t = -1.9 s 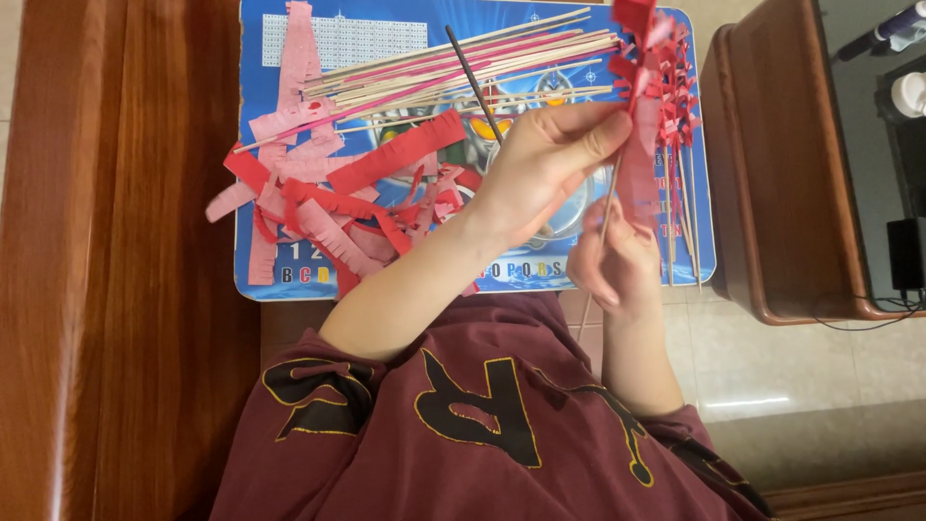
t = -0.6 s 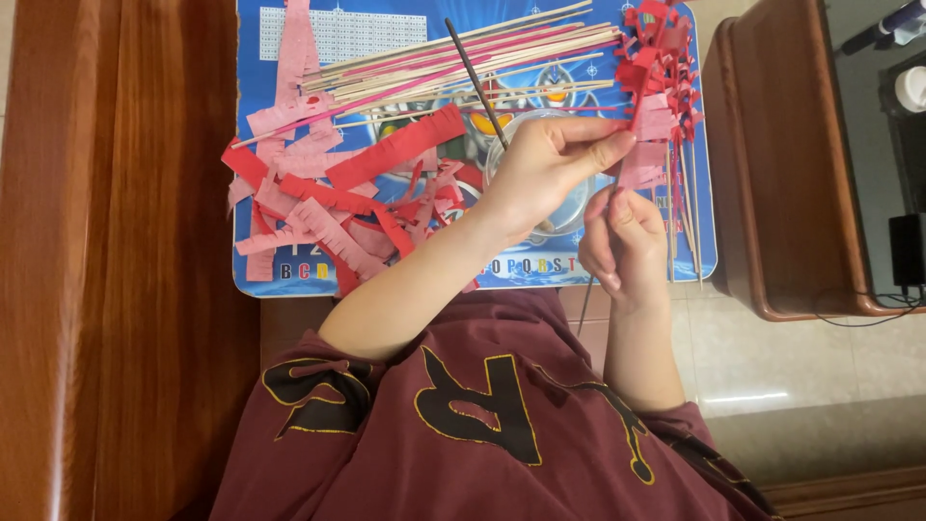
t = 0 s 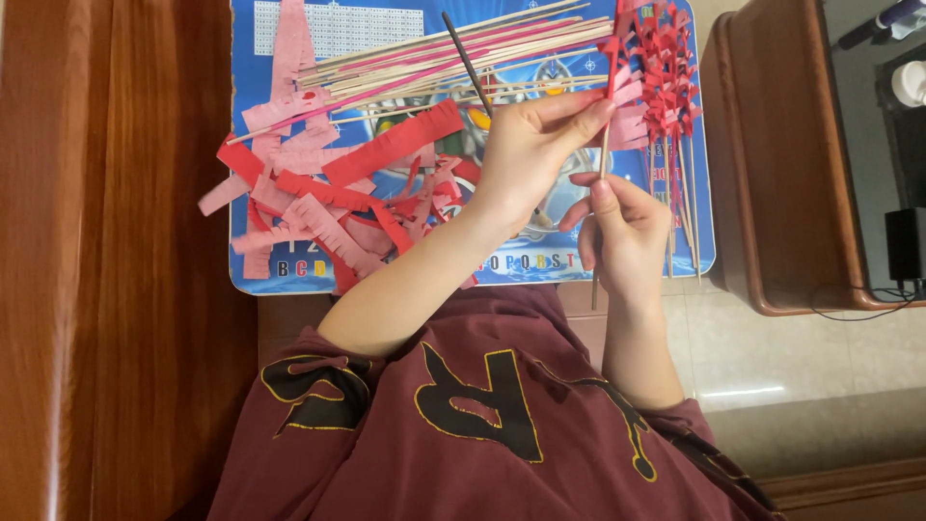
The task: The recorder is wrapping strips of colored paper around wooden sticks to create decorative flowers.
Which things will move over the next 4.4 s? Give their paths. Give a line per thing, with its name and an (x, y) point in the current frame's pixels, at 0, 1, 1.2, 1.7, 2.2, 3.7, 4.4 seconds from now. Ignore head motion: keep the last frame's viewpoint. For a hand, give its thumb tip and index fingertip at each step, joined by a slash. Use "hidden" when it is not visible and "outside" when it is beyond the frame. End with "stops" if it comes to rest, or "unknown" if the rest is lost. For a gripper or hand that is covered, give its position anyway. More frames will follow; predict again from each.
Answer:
wooden stick wrapped in red fringed paper: (608, 109) (515, 110) (517, 114) (537, 114) (566, 131) (590, 129) (554, 69)
left hand: (602, 112)/(613, 97) (500, 92)/(509, 78) (500, 93)/(508, 78) (527, 107)/(539, 100) (552, 126)/(568, 123) (588, 160)/(609, 149) (576, 146)/(593, 143)
right hand: (600, 182)/(574, 182) (583, 158)/(558, 160) (595, 157)/(576, 157) (658, 163)/(604, 155) (640, 172)/(598, 149) (609, 201)/(583, 189) (566, 204)/(570, 178)

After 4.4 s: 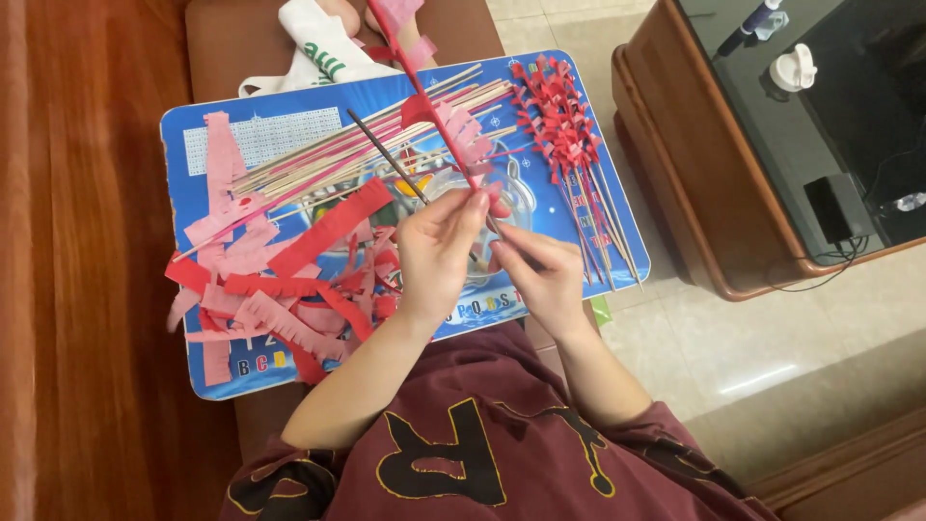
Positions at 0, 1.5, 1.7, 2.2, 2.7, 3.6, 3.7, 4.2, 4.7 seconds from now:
wooden stick wrapped in red fringed paper: (450, 142) (450, 169) (451, 181) (456, 190) (455, 181) (570, 147) (565, 147) (548, 159) (537, 164)
left hand: (481, 202)/(497, 195) (487, 223)/(506, 215) (487, 217)/(504, 204) (482, 215)/(510, 202) (481, 205)/(489, 187) (451, 193)/(471, 180) (451, 195)/(471, 182) (458, 197)/(479, 186) (451, 198)/(470, 188)
right hand: (496, 249)/(494, 226) (512, 262)/(493, 248) (517, 259)/(491, 253) (523, 254)/(492, 259) (509, 244)/(489, 237) (616, 181)/(622, 177) (606, 183)/(611, 179) (589, 188)/(594, 182) (590, 189)/(597, 180)

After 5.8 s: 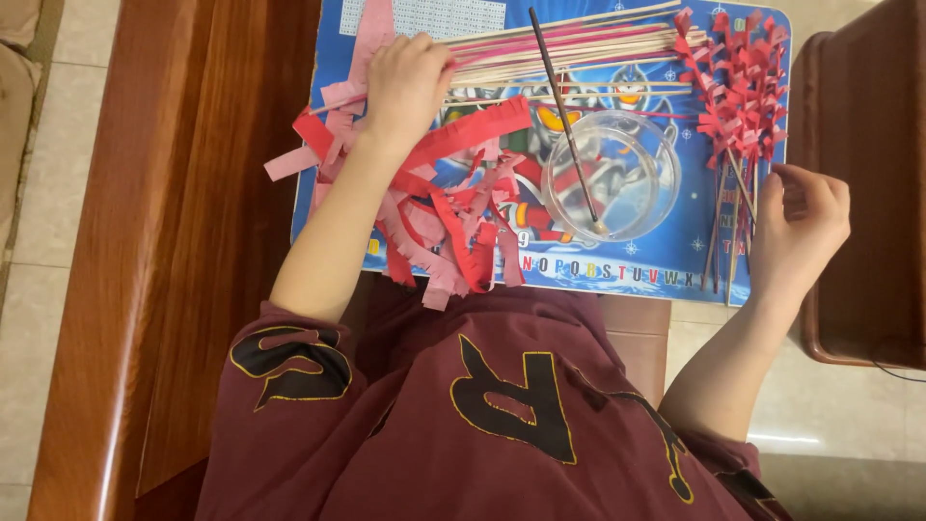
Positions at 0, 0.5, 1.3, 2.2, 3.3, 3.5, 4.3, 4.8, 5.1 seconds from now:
pink stick: hidden hidden (775, 234) (768, 248) (591, 200) (575, 188) (612, 193) (691, 164) (694, 155)
red and pink fringed paper strip: (467, 132) (467, 132) (467, 132) (416, 149) (507, 128) (515, 146) (419, 141) stops
pink fringed paper strip with red back: hidden hidden hidden hidden (490, 94) (476, 123) (569, 112) (626, 156) (632, 141)
right hand: (774, 186)/(775, 172) (757, 184)/(751, 171) (692, 175)/(686, 168) (677, 179)/(672, 169) (546, 137)/(559, 112) (527, 116)/(541, 113) (611, 112)/(610, 84) (648, 135)/(670, 126) (651, 140)/(675, 135)

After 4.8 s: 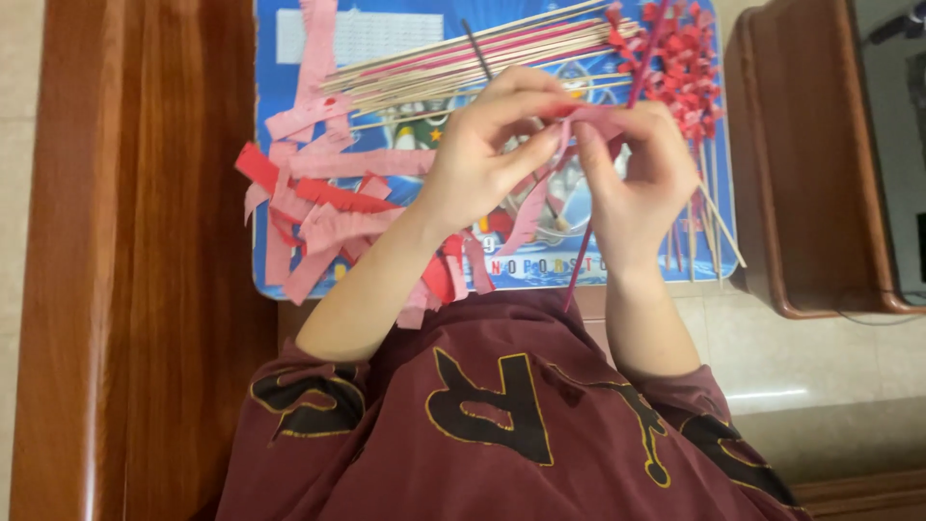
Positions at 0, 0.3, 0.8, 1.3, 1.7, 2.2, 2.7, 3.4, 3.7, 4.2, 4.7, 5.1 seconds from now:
pink stick: (619, 152) (620, 143) (631, 127) (640, 154) (608, 157) (610, 156) (613, 161) (610, 162) (610, 160) (602, 163) (611, 159) (612, 166)
pink fringed paper strip with red back: (557, 152) (560, 137) (560, 157) (583, 83) (588, 78) (588, 69) (607, 31) (621, 84) (623, 83) (632, 71) (640, 65) (632, 76)
left hand: (553, 132)/(574, 107) (546, 108)/(574, 86) (568, 131)/(574, 114) (570, 27)/(565, 11) (572, 32)/(575, 14) (569, 23)/(574, 7) (583, 25)/(588, 5) (597, 59)/(605, 33) (602, 69)/(612, 38) (598, 71)/(601, 45) (594, 77)/(600, 50) (595, 79)/(601, 54)
right hand: (575, 129)/(594, 119) (579, 134)/(599, 126) (584, 147)/(604, 129) (627, 190)/(656, 142) (596, 201)/(620, 155) (598, 200)/(621, 156) (600, 201)/(623, 156) (601, 197)/(620, 156) (599, 196)/(619, 157) (595, 194)/(613, 157) (604, 194)/(621, 156) (603, 197)/(621, 161)

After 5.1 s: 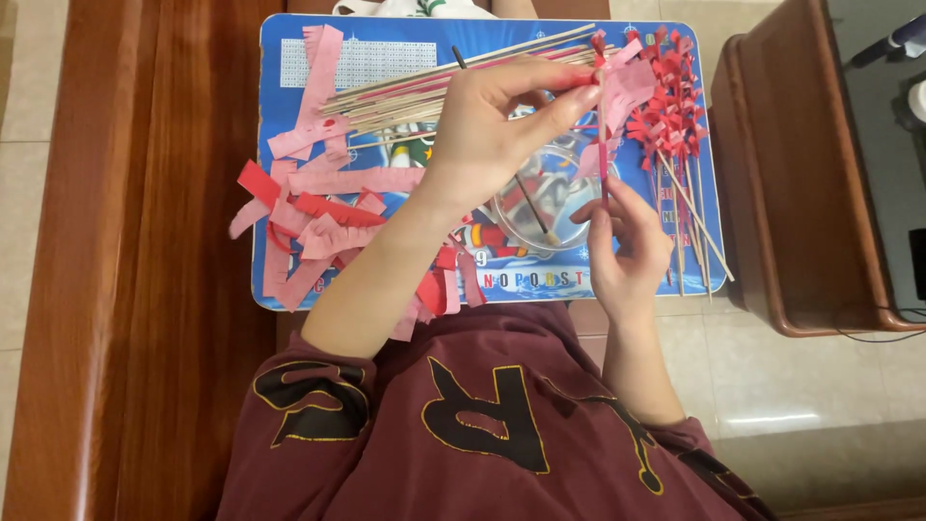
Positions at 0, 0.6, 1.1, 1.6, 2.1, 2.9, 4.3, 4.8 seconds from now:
pink stick: (603, 181) (606, 181) (608, 184) (600, 182) (589, 183) (585, 175) (582, 190) (589, 173)
pink fringed paper strip with red back: (619, 98) (625, 134) (620, 131) (615, 139) (613, 155) (598, 130) (593, 171) (603, 150)
left hand: (585, 101)/(591, 79) (584, 116)/(596, 100) (592, 118)/(603, 101) (578, 113)/(603, 101) (564, 101)/(584, 89) (565, 105)/(582, 83) (571, 136)/(587, 115) (577, 115)/(593, 96)
right hand: (597, 211)/(612, 177) (603, 211)/(610, 185) (610, 207)/(615, 184) (606, 214)/(605, 187) (595, 223)/(596, 183) (582, 218)/(587, 176) (577, 227)/(583, 188) (588, 208)/(590, 175)

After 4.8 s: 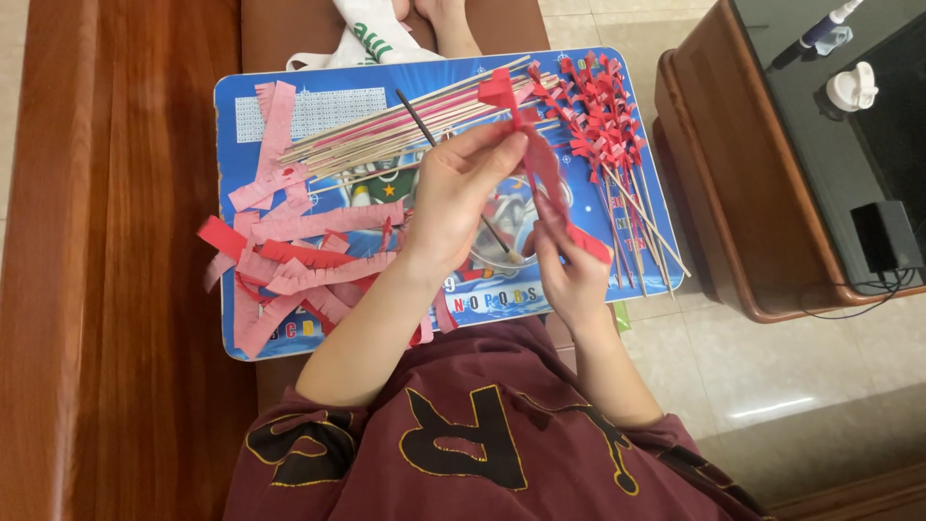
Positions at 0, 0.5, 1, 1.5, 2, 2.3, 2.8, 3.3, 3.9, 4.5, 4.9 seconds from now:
pink stick: (535, 195) (538, 202) (542, 191) (538, 189) (522, 173) (533, 185) (535, 186) (524, 174) (535, 179) (514, 174) (471, 175)
pink fringed paper strip with red back: (544, 174) (545, 169) (552, 156) (544, 153) (517, 136) (527, 144) (532, 145) (521, 138) (537, 146) (510, 145) (461, 139)
left hand: (512, 145)/(526, 127) (513, 148)/(531, 131) (521, 157)/(535, 141) (524, 159)/(540, 144) (501, 140)/(511, 124) (509, 141)/(526, 125) (513, 149)/(533, 134) (499, 139)/(514, 126) (521, 158)/(537, 146) (499, 151)/(508, 139) (452, 141)/(459, 134)
right hand: (542, 227)/(538, 197) (545, 229)/(538, 195) (550, 224)/(546, 187) (537, 229)/(542, 188) (534, 223)/(537, 196) (543, 226)/(537, 198) (556, 224)/(540, 198) (540, 219)/(526, 212) (556, 212)/(525, 217) (539, 209)/(529, 196) (528, 203)/(517, 160)

